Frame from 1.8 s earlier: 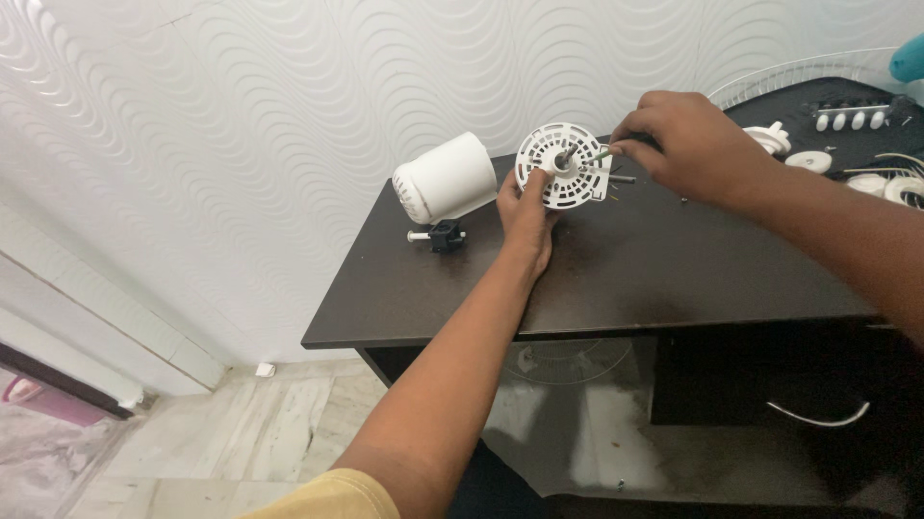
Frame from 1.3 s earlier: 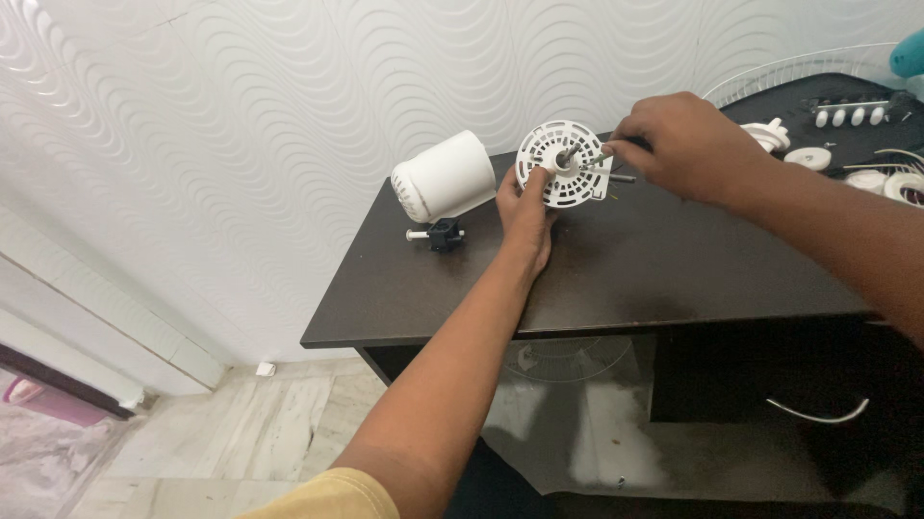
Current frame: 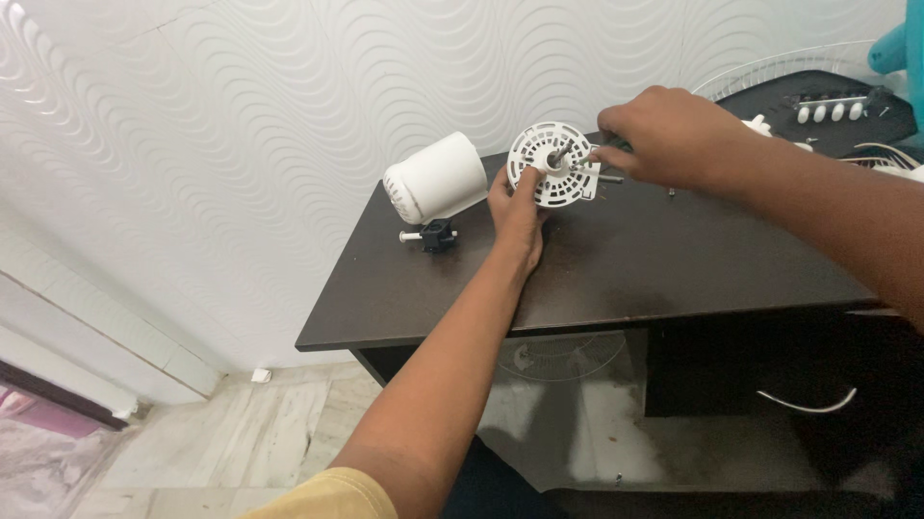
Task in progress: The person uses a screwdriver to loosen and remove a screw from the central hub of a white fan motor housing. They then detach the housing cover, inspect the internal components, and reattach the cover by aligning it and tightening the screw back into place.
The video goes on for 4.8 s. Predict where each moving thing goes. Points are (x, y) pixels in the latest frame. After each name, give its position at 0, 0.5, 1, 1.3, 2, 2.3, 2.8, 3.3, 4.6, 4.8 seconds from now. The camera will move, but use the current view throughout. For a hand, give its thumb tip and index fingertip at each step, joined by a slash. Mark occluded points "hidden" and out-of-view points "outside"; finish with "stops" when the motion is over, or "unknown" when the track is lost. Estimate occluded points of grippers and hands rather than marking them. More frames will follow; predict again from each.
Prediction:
fan motor with white vented cover: (552, 164) (554, 164) (555, 167) (556, 165) (556, 166) (557, 166) (557, 165) (557, 166) (572, 173) (583, 178)
green screwdriver: (595, 156) (595, 153) (594, 156) (599, 160) (607, 160) (593, 157) (592, 161) (598, 163) (626, 168) (645, 181)
left hand: (538, 168)/(531, 157) (539, 170)/(532, 158) (540, 171)/(534, 156) (541, 170)/(535, 157) (542, 168)/(536, 156) (544, 171)/(535, 156) (543, 169)/(537, 155) (544, 169)/(535, 157) (562, 176)/(545, 153) (573, 187)/(554, 151)
right hand: (597, 161)/(618, 141) (600, 156)/(628, 147) (598, 159)/(631, 154) (597, 166)/(615, 146) (600, 177)/(611, 147) (591, 163)/(617, 151) (596, 173)/(617, 158) (604, 174)/(626, 163) (615, 183)/(629, 168) (638, 196)/(650, 189)

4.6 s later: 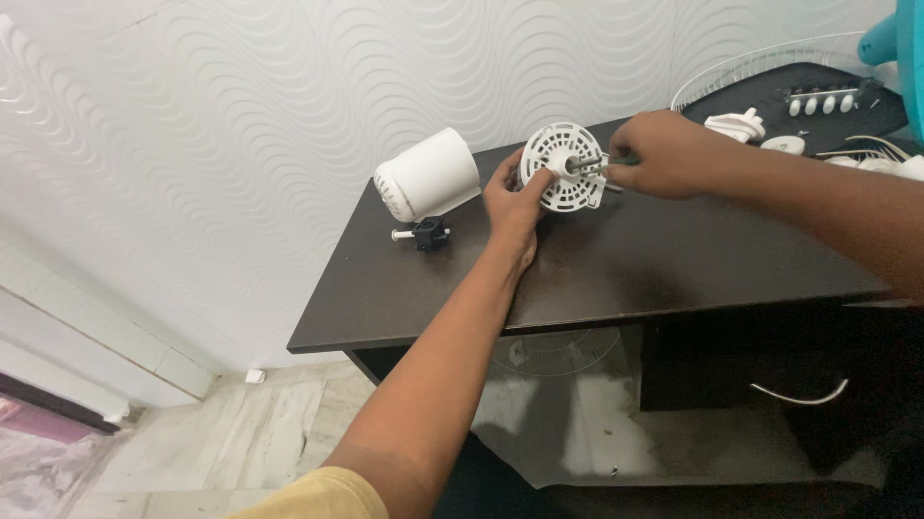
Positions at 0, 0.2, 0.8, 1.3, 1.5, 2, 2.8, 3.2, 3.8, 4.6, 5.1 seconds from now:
fan motor with white vented cover: (562, 167) (572, 172) (575, 172) (576, 175) (578, 173) (583, 173) (522, 149) (524, 152) (536, 156) (546, 147) (525, 151)
green screwdriver: (615, 161) (634, 174) (625, 177) (635, 181) (630, 182) (635, 178) (649, 204) (655, 214) stops
left hand: (552, 171)/(534, 148) (563, 182)/(543, 146) (567, 179)/(551, 150) (566, 186)/(552, 147) (568, 184)/(554, 147) (570, 182)/(556, 146) (510, 160)/(516, 153) (511, 162)/(517, 153) (522, 166)/(524, 155) (537, 160)/(534, 148) (526, 164)/(527, 155)
right hand: (604, 177)/(618, 162) (627, 189)/(639, 182) (626, 182)/(633, 185) (630, 186)/(635, 185) (645, 199)/(648, 184) (630, 182)/(636, 184) (651, 210)/(655, 207) (672, 186)/(673, 182) (673, 196)/(667, 199) (603, 211)/(595, 193) (610, 198)/(602, 193)

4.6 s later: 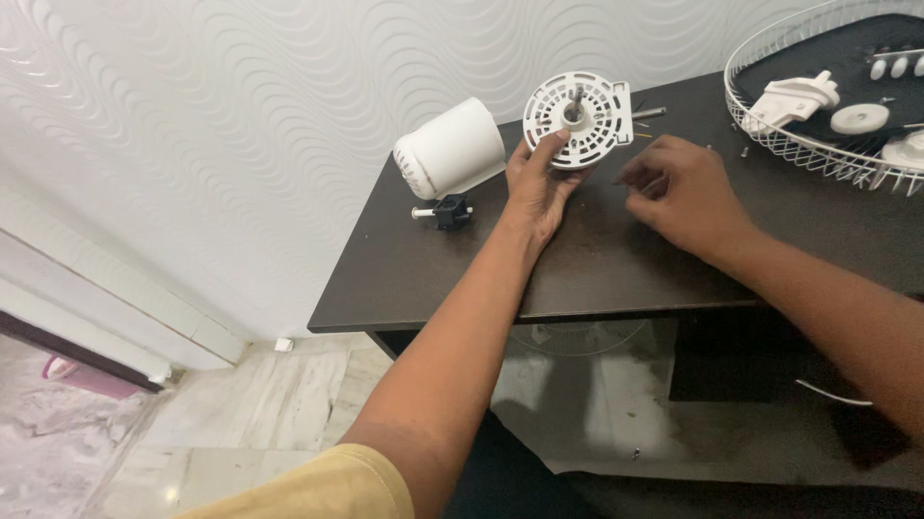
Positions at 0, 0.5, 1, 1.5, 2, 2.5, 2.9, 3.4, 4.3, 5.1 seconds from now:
fan motor with white vented cover: (573, 121) (550, 125) (570, 130) (589, 135) (589, 137) (596, 139) (595, 139) (546, 131) (555, 133) (559, 134)
left hand: (562, 135)/(560, 122) (551, 139)/(552, 129) (610, 171)/(587, 129) (629, 183)/(612, 135) (628, 182)/(607, 130) (628, 187)/(604, 136) (629, 183)/(604, 135) (596, 158)/(551, 123) (602, 167)/(536, 124) (601, 169)/(537, 124)
right hand: (633, 191)/(625, 172) (642, 178)/(633, 172) (608, 174)/(674, 89) (622, 176)/(650, 99) (622, 177)/(649, 100) (615, 194)/(644, 100) (616, 190)/(653, 97) (689, 132)/(657, 127) (664, 172)/(637, 161) (682, 171)/(656, 167)

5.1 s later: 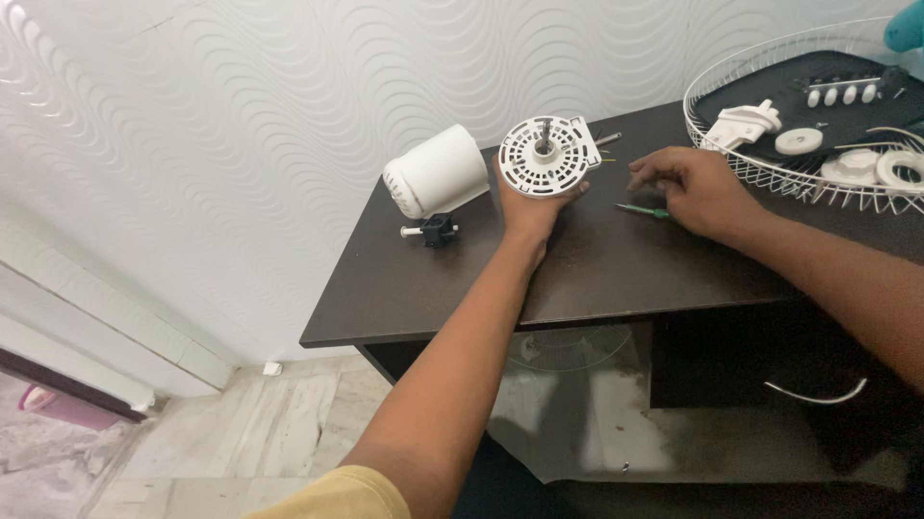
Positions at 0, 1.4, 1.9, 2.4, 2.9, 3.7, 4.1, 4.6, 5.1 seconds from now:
small metal screw: hidden (631, 208) (632, 207) (638, 205) hidden hidden (616, 148) (578, 164) (576, 165)
right hand: (663, 190)/(639, 187) (641, 213)/(627, 198) (640, 211)/(637, 203) (639, 206)/(643, 199) (654, 209)/(641, 195) (644, 197)/(647, 191) (629, 154)/(630, 149) (586, 170)/(584, 158) (584, 172)/(581, 157)

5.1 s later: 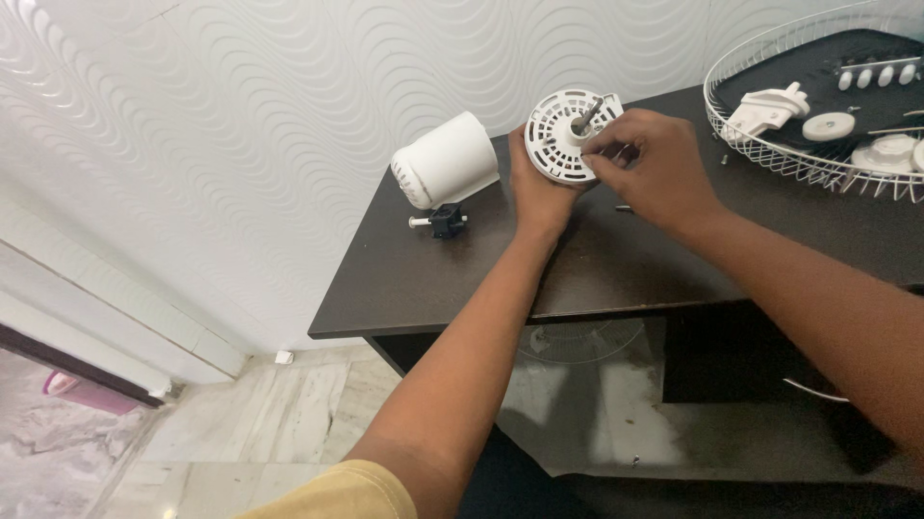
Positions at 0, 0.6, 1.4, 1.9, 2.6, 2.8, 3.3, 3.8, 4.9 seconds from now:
fan motor with white vented cover: (569, 137) (569, 139) (572, 140) (575, 139) (593, 146) stops
green screwdriver: (624, 208) (624, 208) (624, 208) (674, 188) (659, 158) (657, 161) (657, 161) (655, 166) (667, 181)
left hand: (603, 164)/(541, 123) (600, 165)/(541, 125) (601, 167)/(542, 125) (601, 176)/(540, 130) (603, 178)/(555, 124) stops
right hand: (590, 160)/(587, 145) (584, 160)/(581, 144) (589, 162)/(596, 151) (685, 203)/(695, 186) (676, 170)/(670, 151) (676, 171)/(668, 153) (677, 171)/(667, 156) (679, 174)/(670, 160) (658, 193)/(675, 175)

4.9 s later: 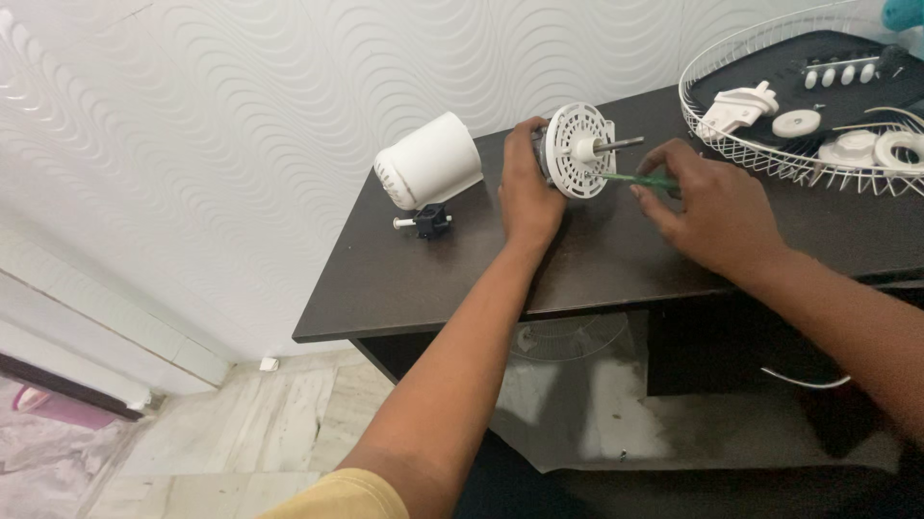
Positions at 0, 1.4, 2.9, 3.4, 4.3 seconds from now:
green screwdriver: (645, 180) (648, 187) (653, 195) (662, 189) (659, 188)
right hand: (637, 192)/(654, 174) (632, 194)/(648, 187) (636, 200)/(646, 197) (653, 199)/(653, 182) (638, 196)/(645, 187)

